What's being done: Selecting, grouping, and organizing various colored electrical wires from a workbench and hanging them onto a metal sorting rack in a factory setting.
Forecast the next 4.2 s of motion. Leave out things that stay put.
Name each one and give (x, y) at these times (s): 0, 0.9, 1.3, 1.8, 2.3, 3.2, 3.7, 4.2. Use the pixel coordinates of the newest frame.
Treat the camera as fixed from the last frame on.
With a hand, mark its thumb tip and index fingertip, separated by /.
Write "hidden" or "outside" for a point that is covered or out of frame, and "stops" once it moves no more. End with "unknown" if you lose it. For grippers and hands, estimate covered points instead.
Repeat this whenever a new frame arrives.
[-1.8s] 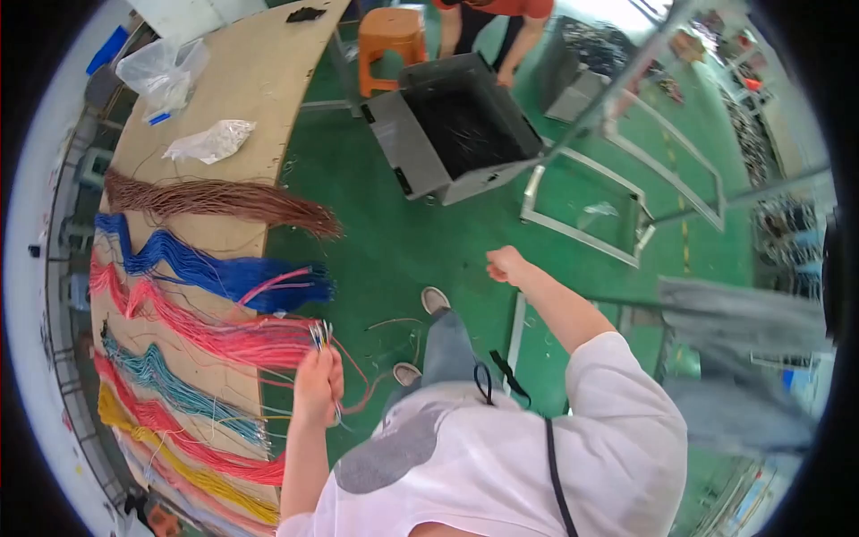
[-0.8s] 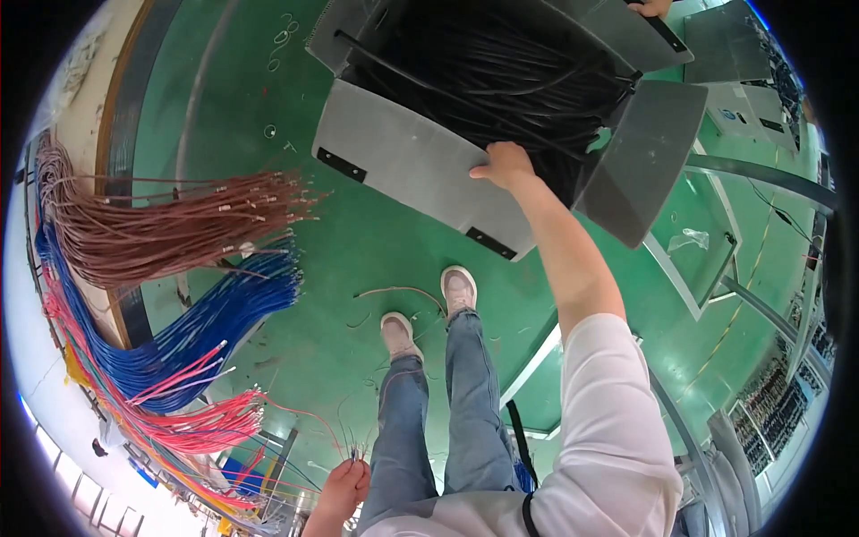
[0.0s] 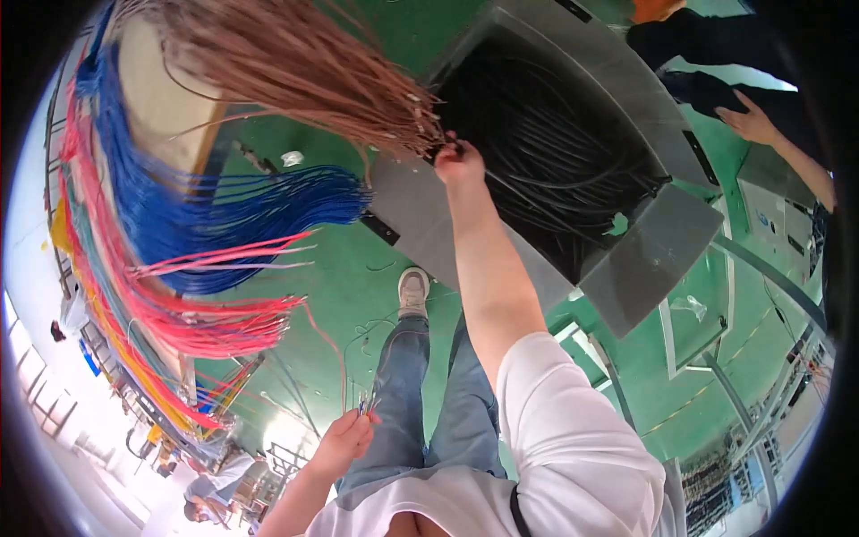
bundle of multicolored wires: (362, 413) outside hidden hidden hidden hidden hidden hidden
black sleeve tube: (503, 185) outside hidden hidden hidden hidden hidden hidden
left hand: (367, 418)/(375, 427) outside unknown
right hand: (462, 140)/(452, 137) outside unknown

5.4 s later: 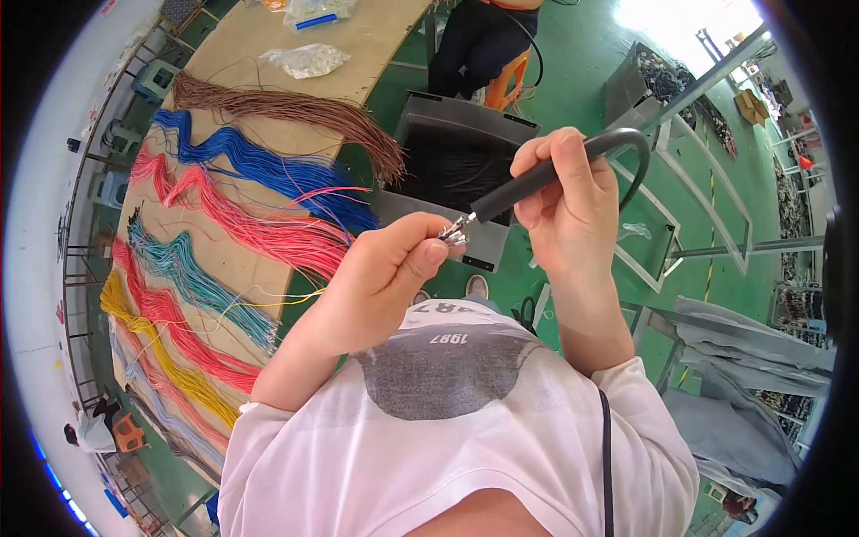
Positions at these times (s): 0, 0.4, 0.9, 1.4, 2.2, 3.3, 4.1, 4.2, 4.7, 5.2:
bundle of multicolored wires: (446, 239) (437, 227) (418, 207) (428, 208) (439, 219) stops
black sleeve tube: (611, 140) (597, 150) (596, 177) (578, 178) (591, 171) (571, 161) (568, 172) (575, 172) (588, 189) (588, 173)
left hand: (442, 246)/(455, 250) (436, 232)/(453, 229) (425, 214)/(432, 203) (436, 213)/(439, 191) (453, 223)/(456, 193) (461, 221)/(449, 198) (452, 213)/(456, 216) (440, 208)/(444, 215) (445, 222)/(443, 194) (449, 223)/(447, 195)
right hand: (575, 130)/(545, 153) (546, 151)/(527, 166) (512, 177)/(514, 174) (520, 169)/(505, 172) (545, 166)/(528, 173) (526, 159)/(515, 171) (500, 182)/(493, 189) (501, 181)/(490, 184) (506, 181)/(493, 182) (489, 181)/(490, 182)

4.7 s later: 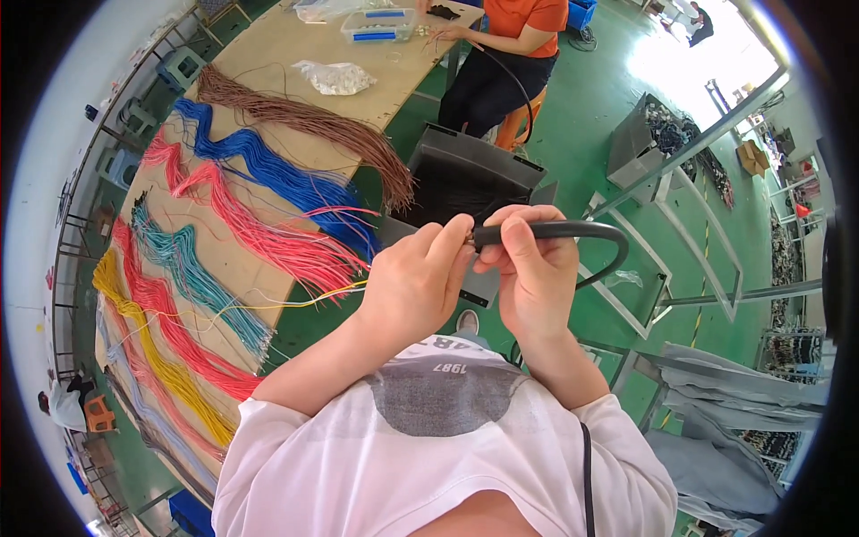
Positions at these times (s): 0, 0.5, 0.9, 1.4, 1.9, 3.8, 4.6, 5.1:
bundle of multicolored wires: (454, 246) (456, 244) (462, 247) (479, 250) (483, 245) (475, 265) (453, 250) (445, 250)
black sleeve tube: (597, 231) (598, 217) (605, 220) (604, 205) (596, 218) (583, 210) (588, 195) (585, 192)
left hand: (466, 250)/(468, 224) (469, 251)/(471, 226) (463, 260)/(478, 219) (482, 267)/(500, 220) (480, 257)/(476, 221) (499, 268)/(497, 265) (473, 258)/(468, 244) (462, 249)/(463, 230)
right hand: (526, 218)/(515, 218) (511, 216)/(511, 217) (531, 214)/(527, 215) (542, 214)/(533, 221) (548, 214)/(543, 212) (570, 185)/(540, 199) (572, 167)/(555, 191) (570, 166)/(547, 192)

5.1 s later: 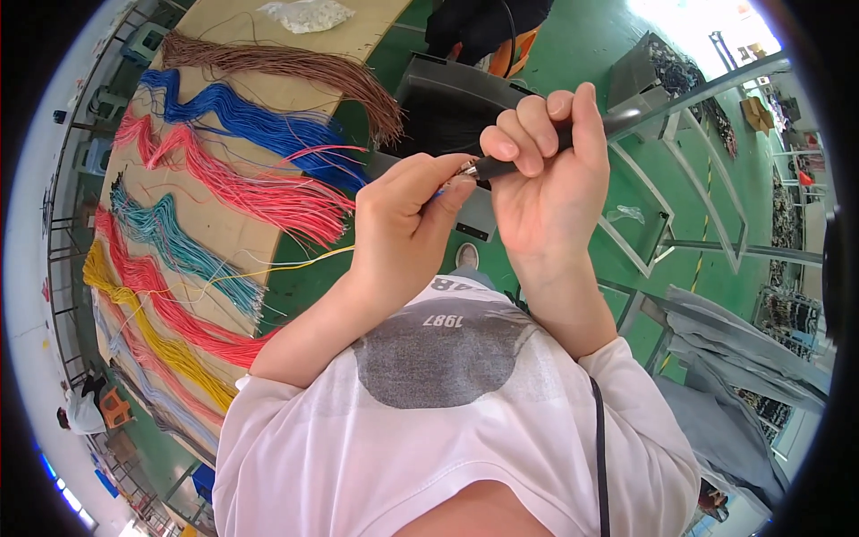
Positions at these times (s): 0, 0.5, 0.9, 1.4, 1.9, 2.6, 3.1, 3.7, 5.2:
bundle of multicolored wires: (446, 188) (439, 168) (444, 173) (436, 158) (402, 156) (393, 201) (406, 176) (418, 185) (428, 192)
black sleeve tube: (615, 125) (631, 119) (641, 107) (619, 100) (580, 141) (554, 132) (567, 108) (538, 75) (554, 112)
left hand: (466, 186)/(467, 164) (454, 169)/(462, 160) (467, 173)/(462, 169) (468, 152)/(466, 154) (416, 138)/(419, 151) (382, 139)/(394, 141) (416, 168)/(413, 171) (426, 188)/(409, 141) (423, 150)/(435, 159)
right hand: (595, 93)/(570, 121) (606, 85)/(572, 114) (595, 79)/(566, 105) (593, 76)/(565, 106) (471, 145)/(462, 147) (480, 146)/(466, 155) (504, 113)/(475, 129) (434, 174)/(425, 137) (432, 173)/(429, 171)

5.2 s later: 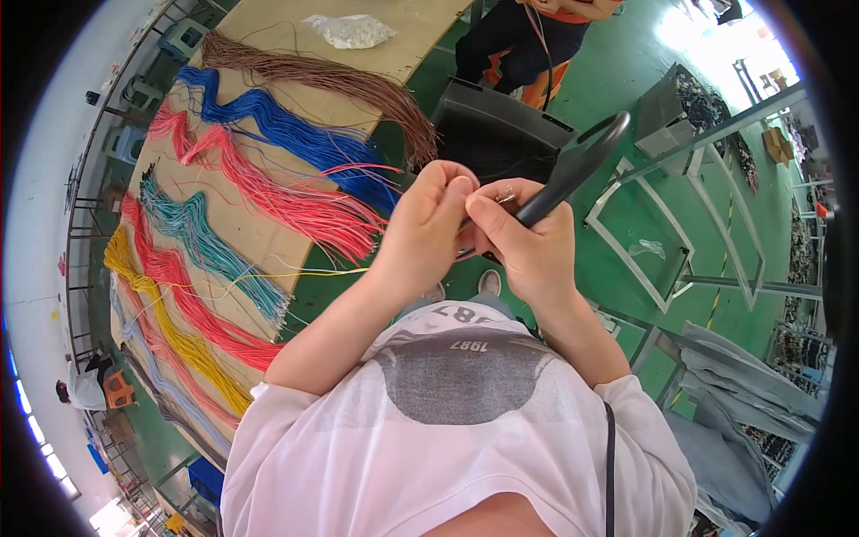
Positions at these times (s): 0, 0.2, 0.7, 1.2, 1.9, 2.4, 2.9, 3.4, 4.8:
bundle of multicolored wires: (470, 222) (477, 205) (483, 201) (487, 203) (499, 216) (486, 207) (520, 214) (523, 222) (405, 142)
black sleeve tube: (591, 154) (627, 153) (633, 165) (593, 172) (599, 165) (608, 185) (628, 187) (629, 209) (587, 98)
left hand: (468, 181)/(478, 190) (471, 211)/(483, 206) (480, 203)/(491, 195) (478, 212)/(482, 192) (490, 225)/(493, 211) (475, 206)/(494, 195) (532, 215)/(538, 186) (546, 228)/(534, 220) (422, 153)/(417, 165)
right hand: (476, 204)/(472, 202) (501, 195)/(498, 169) (518, 202)/(510, 157) (572, 160)/(539, 182) (567, 166)/(536, 179) (554, 178)/(524, 183) (584, 185)/(549, 187) (585, 198)/(548, 199) (472, 74)/(447, 110)

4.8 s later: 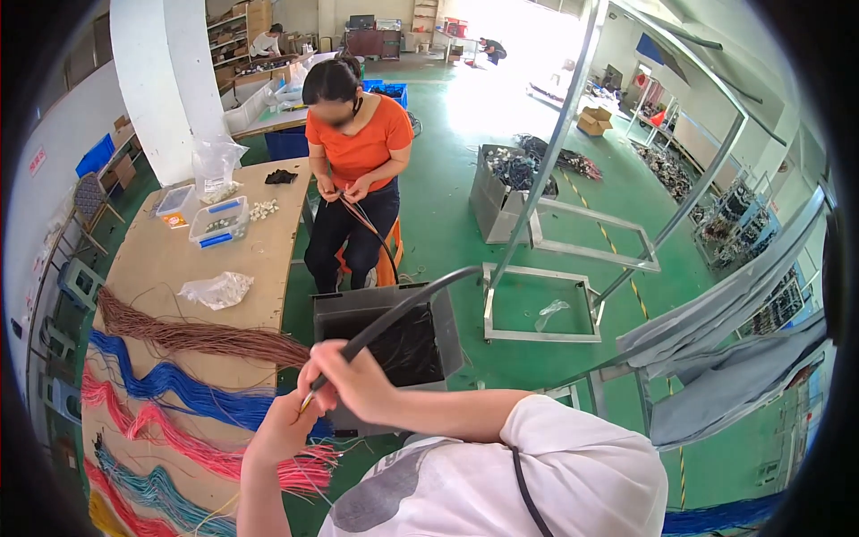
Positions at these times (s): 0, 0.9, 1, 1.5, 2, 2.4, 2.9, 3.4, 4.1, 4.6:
bundle of multicolored wires: (306, 401) (294, 384) (310, 374) (290, 381) (269, 375) (267, 385) (223, 403) (250, 424) (303, 426) (332, 376)
black sleeve tube: (403, 309) (328, 299) (311, 256) (458, 186) (476, 280) (464, 251) (403, 244) (412, 242) (365, 287) (372, 323)
left hand: (321, 405)/(323, 414) (314, 386)/(320, 393) (311, 386)/(309, 392) (282, 396)/(274, 390) (261, 391)/(258, 392) (260, 403)/(254, 403) (217, 421)/(219, 414) (246, 440)/(241, 436) (305, 450)/(303, 449) (333, 378)/(339, 388)
right hand: (320, 346)/(319, 379) (298, 316)/(304, 359) (318, 268)/(321, 331) (498, 206)/(491, 271) (457, 276)/(448, 338) (466, 248)/(454, 309) (428, 244)/(424, 307) (437, 233)/(430, 295) (356, 282)/(359, 322) (349, 334)/(334, 357)

